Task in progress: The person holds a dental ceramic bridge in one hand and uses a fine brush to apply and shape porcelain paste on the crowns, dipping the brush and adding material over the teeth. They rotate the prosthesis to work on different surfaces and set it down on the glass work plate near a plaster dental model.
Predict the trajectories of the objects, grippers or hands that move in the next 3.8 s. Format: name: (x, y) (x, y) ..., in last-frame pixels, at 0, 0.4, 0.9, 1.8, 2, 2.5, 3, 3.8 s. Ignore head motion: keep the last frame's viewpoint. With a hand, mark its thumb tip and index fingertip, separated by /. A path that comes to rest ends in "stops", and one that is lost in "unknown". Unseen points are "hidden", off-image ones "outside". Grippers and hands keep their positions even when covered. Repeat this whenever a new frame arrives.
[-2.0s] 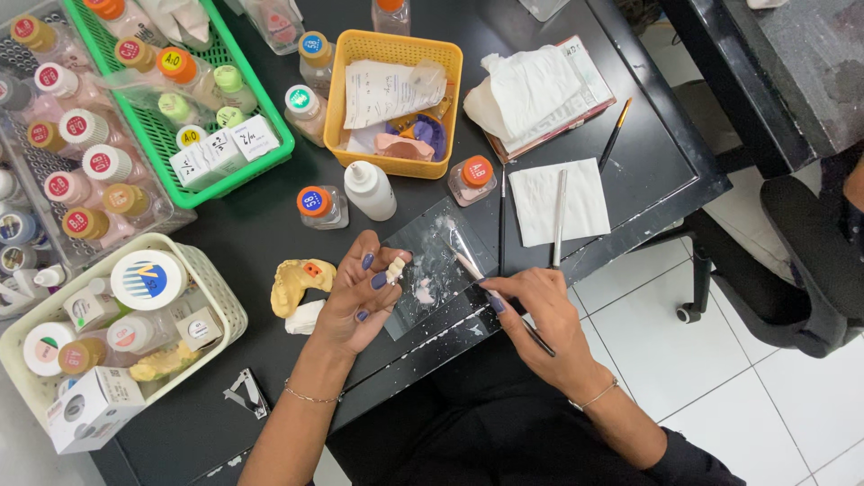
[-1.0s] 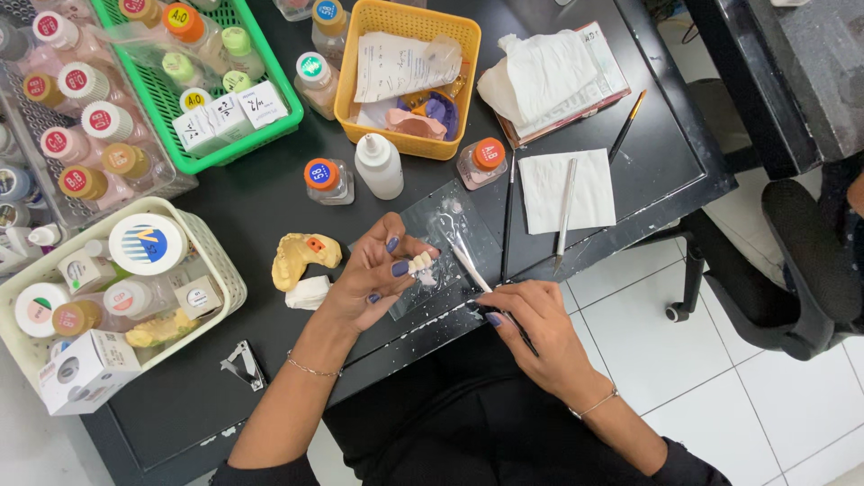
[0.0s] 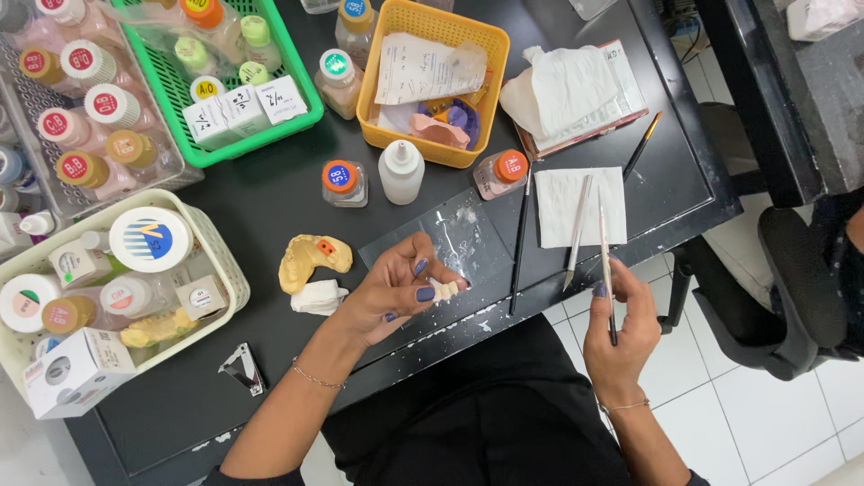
small ceramic dental bridge: (445, 290) (440, 278) (420, 257) (426, 248) (428, 250) stops
fine white-handled brush: (607, 274) (612, 276) (533, 289) (547, 275) (540, 273) (539, 273) (538, 275) (556, 275)
left hand: (427, 292)/(415, 266) (420, 281)/(407, 254) (398, 258)/(387, 234) (405, 252)/(392, 231) (407, 253)/(395, 232) (409, 251)/(399, 230) stops
right hand: (598, 288)/(610, 262) (603, 287)/(608, 274) (532, 281)/(565, 286) (521, 269)/(517, 267) (511, 266)/(508, 262) (505, 272)/(501, 268) (503, 271)/(498, 269) (532, 272)/(534, 265)

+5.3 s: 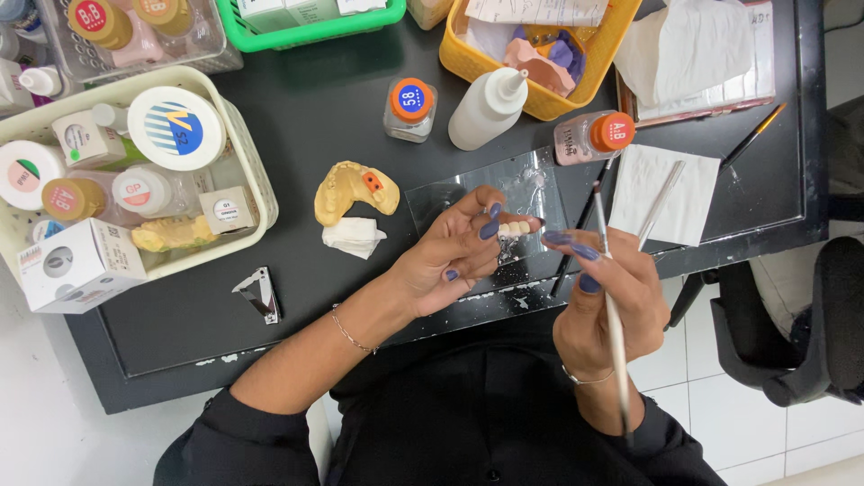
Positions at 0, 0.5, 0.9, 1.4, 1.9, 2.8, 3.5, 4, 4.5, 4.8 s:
small ceramic dental bridge: (513, 229) (519, 230) (518, 230) (522, 232) (530, 239) (514, 228) (518, 231) (523, 239) stops
fine white-handled brush: (612, 311) (593, 287) (593, 277) (606, 280) (614, 271) (626, 299) (655, 289) (660, 278) (656, 277) (661, 281)
left hand: (483, 229)/(502, 201) (490, 231)/(506, 208) (491, 230)/(507, 209) (495, 230)/(507, 212) (504, 244)/(504, 224) (485, 228)/(501, 209) (491, 232)/(507, 207) (497, 230)/(511, 216) stops
right hand: (579, 272)/(588, 252) (529, 250)/(566, 251) (532, 251)/(571, 252) (551, 244)/(575, 224) (551, 244)/(574, 218) (593, 276)/(591, 242) (626, 270)/(622, 265) (638, 262)/(625, 268) stops

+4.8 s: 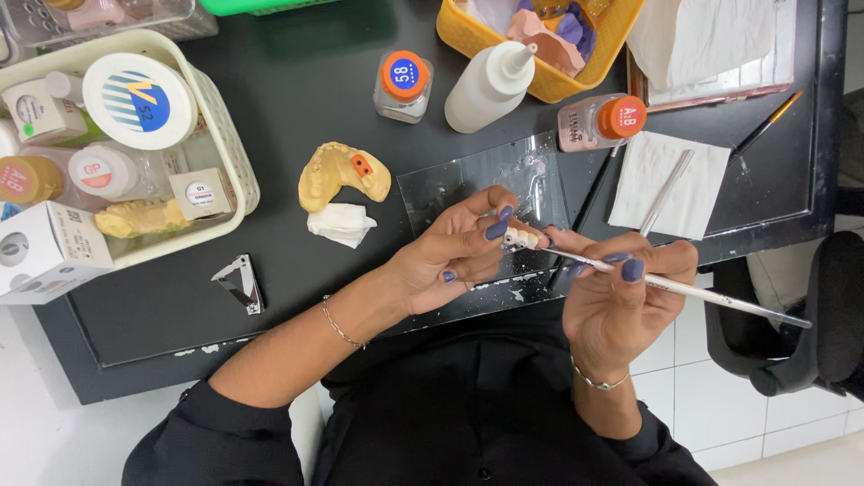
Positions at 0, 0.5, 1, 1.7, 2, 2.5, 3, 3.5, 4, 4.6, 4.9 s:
small ceramic dental bridge: (521, 238) (492, 197) (494, 188) (499, 191) (505, 197) (501, 193) (503, 194) (505, 197) stops
fine white-handled brush: (667, 285) (668, 295) (614, 275) (619, 259) (656, 289) (613, 299) (614, 308) (607, 322) (606, 320) (607, 322) (612, 324)
left hand: (492, 229)/(506, 212) (460, 202)/(480, 177) (460, 193)/(474, 168) (467, 190)/(481, 173) (475, 194)/(488, 182) (468, 194)/(484, 177) (471, 192)/(484, 176) (474, 193)/(486, 181) stops
right hand: (638, 262)/(628, 268) (613, 258)/(622, 262) (563, 247)/(555, 252) (588, 244)/(565, 254) (641, 276)/(614, 266) (561, 271)/(564, 265) (564, 271)/(569, 267) (582, 295)/(584, 285) stops

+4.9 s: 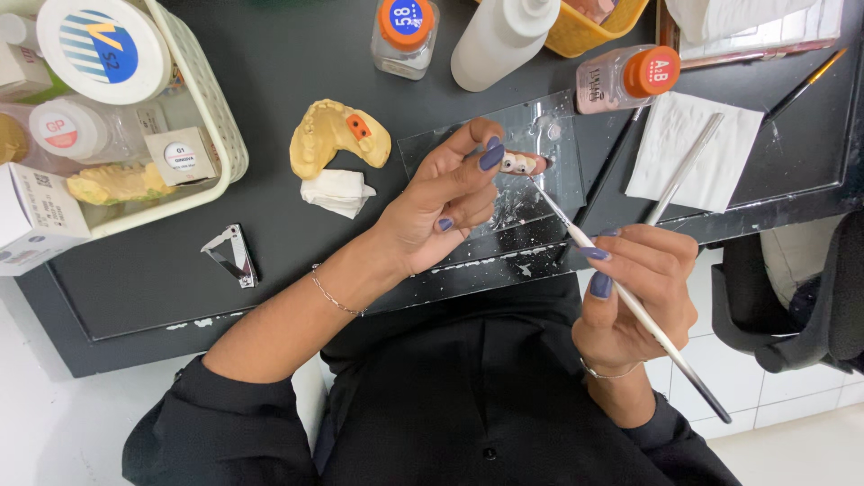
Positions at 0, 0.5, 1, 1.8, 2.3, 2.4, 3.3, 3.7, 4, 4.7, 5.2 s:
fine white-handled brush: (630, 300) (627, 297) (627, 301) (629, 300) (621, 301) (630, 308) (600, 294) (625, 311) (628, 291) (663, 294) (562, 275)
left hand: (485, 158)/(499, 145) (486, 155)/(500, 142) (486, 161)/(497, 150) (485, 161)/(498, 150) (486, 159)/(500, 146) (486, 161)/(500, 148) (472, 143)/(485, 135) (473, 147)/(488, 131) (472, 147)/(483, 139) (478, 150)/(489, 143) (479, 157)/(491, 144)
right hand: (602, 264)/(601, 254) (603, 266)/(601, 256) (598, 266)/(599, 259) (603, 270)/(604, 260) (591, 268)/(595, 259) (601, 273)/(601, 263) (570, 262)/(567, 262) (599, 272)/(591, 264) (595, 255)/(587, 259) (649, 281)/(651, 267) (555, 303)/(556, 272)

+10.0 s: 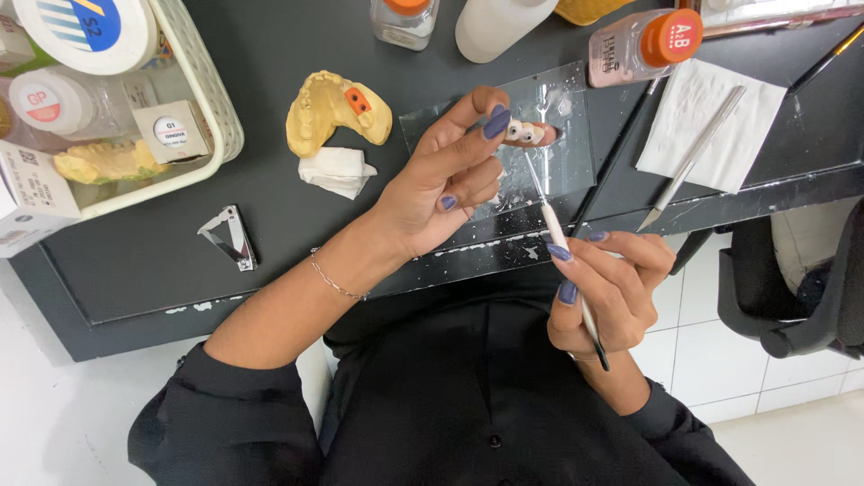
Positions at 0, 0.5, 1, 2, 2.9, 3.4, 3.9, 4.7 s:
small ceramic dental bridge: (525, 132) (526, 134) (526, 134) (529, 133) (542, 166) (562, 234) stops
fine white-handled brush: (564, 257) (557, 258) (554, 259) (557, 257) (678, 278) (708, 340) (712, 332) (718, 326)
left hand: (486, 127)/(498, 119) (486, 129)/(499, 121) (486, 127)/(498, 125) (492, 127)/(499, 128) (511, 163)/(511, 129) (535, 238)/(542, 182) stops
right hand: (565, 276)/(562, 255) (558, 277)/(552, 256) (556, 278)/(548, 255) (557, 280)/(552, 257) (661, 305)/(679, 299) (748, 389)/(734, 347) (763, 373)/(742, 332) (766, 363)/(745, 325)

